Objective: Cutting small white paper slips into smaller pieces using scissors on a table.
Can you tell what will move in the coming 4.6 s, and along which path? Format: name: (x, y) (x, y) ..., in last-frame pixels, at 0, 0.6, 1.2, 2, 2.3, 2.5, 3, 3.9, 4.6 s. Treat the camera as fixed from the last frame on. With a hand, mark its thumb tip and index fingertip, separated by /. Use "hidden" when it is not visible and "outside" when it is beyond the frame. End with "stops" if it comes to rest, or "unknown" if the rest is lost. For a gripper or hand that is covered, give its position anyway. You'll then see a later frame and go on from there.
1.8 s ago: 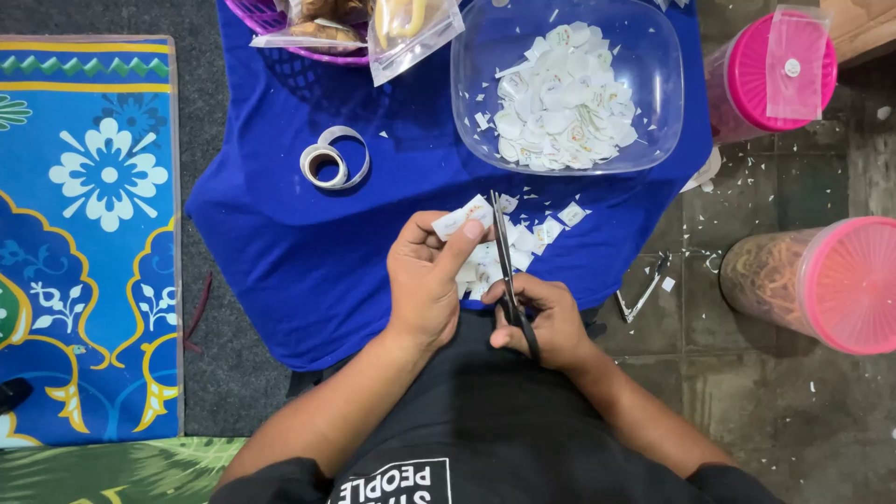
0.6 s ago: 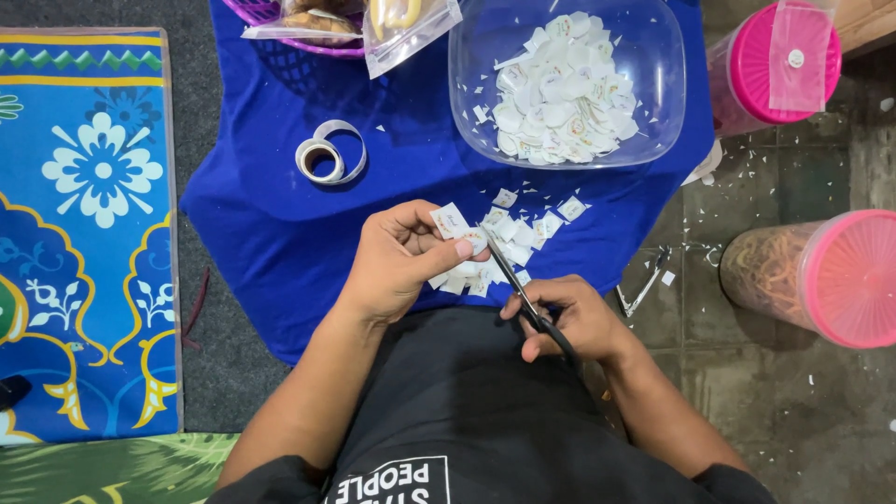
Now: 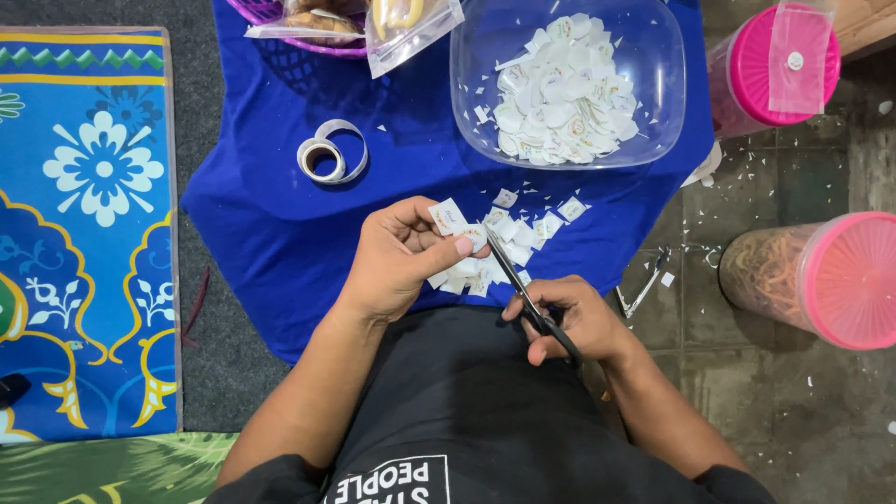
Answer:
black-handled scissors: (528, 301) (529, 295) (535, 282) (521, 295) (520, 295) (520, 293) (518, 291) (557, 232) (513, 285)
small white printed paper slip: (473, 237) (473, 238) (438, 241) (459, 233) (463, 235) (464, 232) (466, 234) (511, 256) (478, 212)
left hand: (479, 243)/(463, 226) (471, 245)/(458, 224) (445, 247)/(458, 219) (458, 234)/(460, 207) (465, 237)/(460, 199) (467, 234)/(458, 197) (472, 238)/(458, 197) (507, 276)/(504, 262) (472, 216)/(471, 215)
right hand: (525, 364)/(510, 321) (521, 353)/(511, 314) (521, 335)/(518, 300) (514, 344)/(508, 310) (515, 345)/(509, 310) (516, 346)/(509, 312) (512, 342)/(509, 309) (521, 255)/(516, 255) (497, 350)/(491, 303)

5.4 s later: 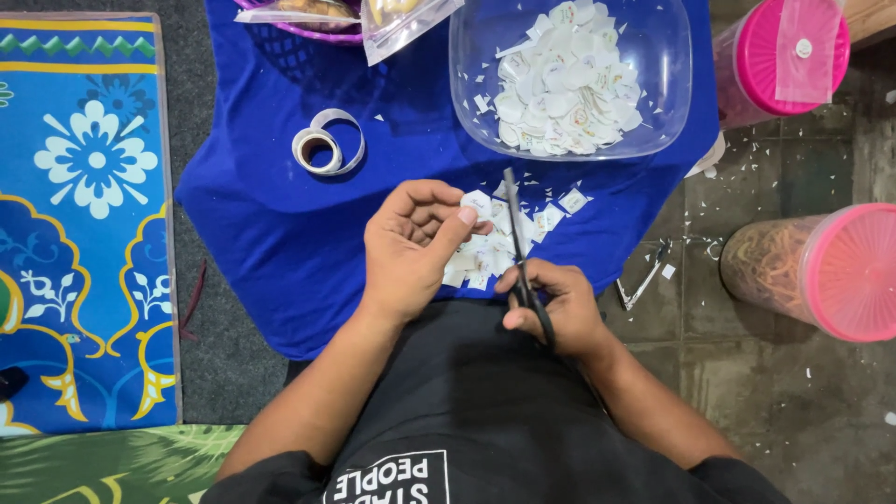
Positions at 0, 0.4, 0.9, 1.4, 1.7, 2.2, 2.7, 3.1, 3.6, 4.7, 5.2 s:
black-handled scissors: (521, 266) (552, 248) (563, 241) (571, 241) (572, 245) (520, 280) (518, 288) stops
small white printed paper slip: (476, 206) (508, 161) (538, 201) stops
small white printed paper slip: hidden (406, 274) (406, 274) (421, 270) (430, 268) (479, 242) (472, 226) (481, 229) (479, 235) (476, 217) (473, 223)
left hand: (475, 211)/(462, 193) (476, 139)/(462, 91) (408, 285)/(405, 261) (418, 276)/(419, 265) (424, 273)/(427, 268) (492, 265)/(483, 235) (482, 235)/(475, 212) (486, 237)/(479, 218) (485, 242)/(480, 225) (474, 226)/(467, 200) (468, 225)/(472, 202)
right hand: (498, 323)/(501, 288) (527, 290)/(527, 274) (531, 250)/(534, 245) (543, 244)/(543, 240) (540, 251)/(540, 246) (490, 303)/(497, 286) (505, 354)/(495, 300) (499, 346)/(495, 302) stops

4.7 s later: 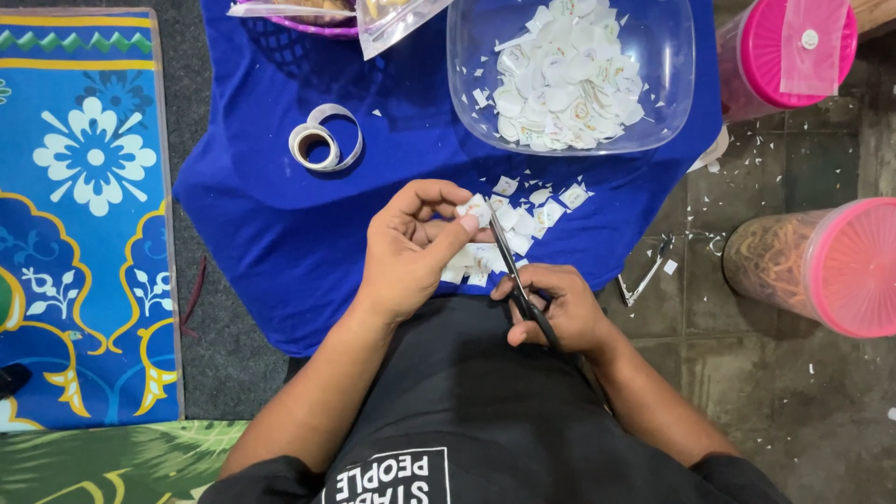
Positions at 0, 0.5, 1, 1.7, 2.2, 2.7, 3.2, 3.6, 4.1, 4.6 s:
black-handled scissors: (517, 283) (512, 282) (515, 286) (507, 283) (505, 282) (515, 259) (515, 274) stops
left hand: (473, 220)/(465, 194) (467, 220)/(471, 196) (467, 216)/(460, 183) (464, 205)/(461, 187) (465, 206)/(464, 188) (456, 207)/(450, 182) (470, 217)/(457, 189) (470, 218)/(452, 196) (476, 216)/(462, 202) (478, 215)/(464, 196)
right hand: (505, 344)/(497, 299) (501, 348)/(491, 303) (500, 339)/(496, 299) (488, 329)/(493, 297) (485, 325)/(491, 296) (487, 296)/(491, 269) (504, 336)/(496, 290) (493, 325)/(495, 290) stops

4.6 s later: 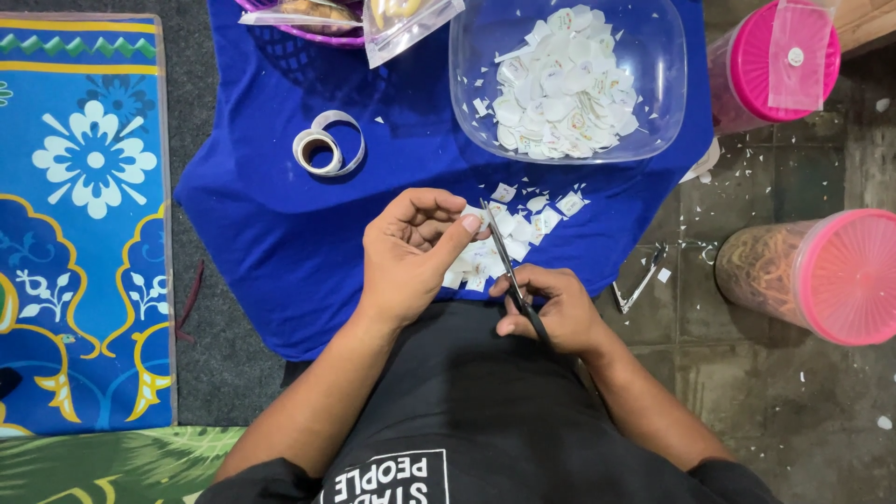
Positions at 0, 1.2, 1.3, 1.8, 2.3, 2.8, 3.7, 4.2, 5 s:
black-handled scissors: (512, 281) (506, 286) (506, 286) (504, 284) (506, 283) (507, 283) (578, 264) (577, 261) (422, 275)
left hand: (478, 220)/(465, 201) (462, 215)/(462, 199) (460, 217)/(460, 201) (460, 219)/(462, 201) (463, 220)/(463, 201) (463, 218)/(463, 200) (523, 222)/(527, 216) (524, 208)/(535, 204) (550, 258)/(565, 245)
right hand: (494, 332)/(494, 295) (492, 336)/(489, 298) (493, 338)/(489, 300) (492, 338)/(488, 302) (500, 336)/(489, 305) (500, 337)/(492, 304) (544, 271)/(557, 261) (544, 267)/(557, 258) (477, 210)/(483, 212)

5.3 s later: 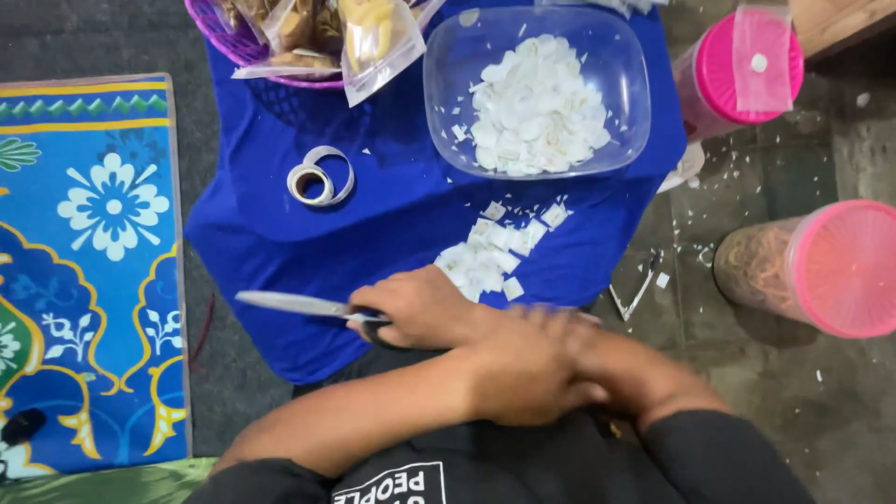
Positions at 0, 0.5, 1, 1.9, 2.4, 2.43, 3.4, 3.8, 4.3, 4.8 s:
black-handled scissors: (340, 309) (466, 291) (570, 275) (505, 277) (502, 274) (501, 274) (491, 286) stops
small white printed paper slip: hidden hidden hidden (458, 254) (448, 233) (446, 232) (453, 244) stops
left hand: (604, 395)/(588, 332) (428, 268)/(420, 283) (440, 280)/(440, 272) (449, 257)/(450, 247) (450, 242)/(444, 219) (450, 241)/(445, 220) (448, 245)/(456, 242) stops
right hand: (356, 326)/(353, 314) (495, 295)/(501, 280) (542, 278)/(547, 273) (487, 293)/(492, 275) (480, 307)/(485, 280) (479, 308)/(485, 281) (477, 336)/(476, 298) (479, 339)/(475, 305) stops

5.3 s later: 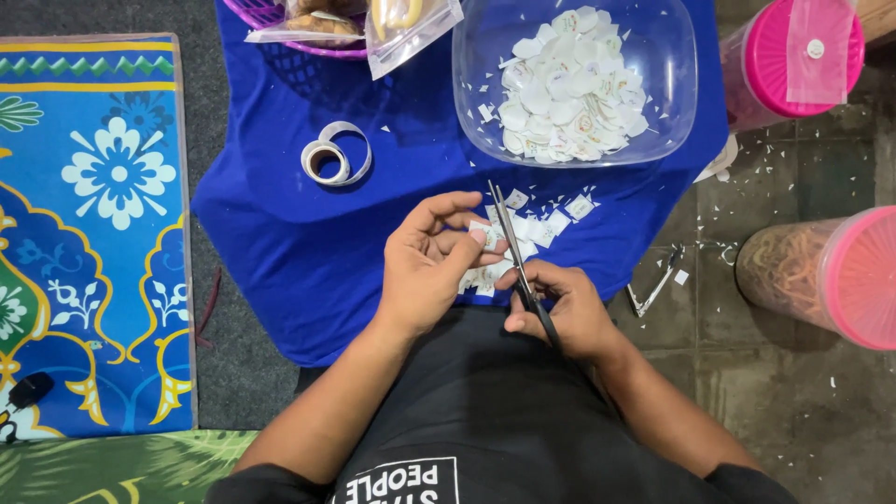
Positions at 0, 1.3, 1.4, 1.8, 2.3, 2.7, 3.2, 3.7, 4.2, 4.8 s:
left hand: (481, 233)/(478, 207) (479, 227)/(471, 214) (481, 228)/(474, 217) (489, 232)/(479, 225) (488, 236)/(478, 228) (484, 235)/(473, 227) (487, 238)/(475, 229) (479, 237)/(473, 220) (481, 237)/(465, 235) (483, 234)/(466, 234)
right hand: (501, 326)/(500, 287) (491, 315)/(491, 280) (497, 323)/(492, 285) (506, 340)/(496, 299) (503, 339)/(495, 300) (499, 339)/(496, 298) (498, 338)/(496, 298) (499, 339)/(493, 295) (494, 337)/(491, 293) (498, 348)/(491, 295)

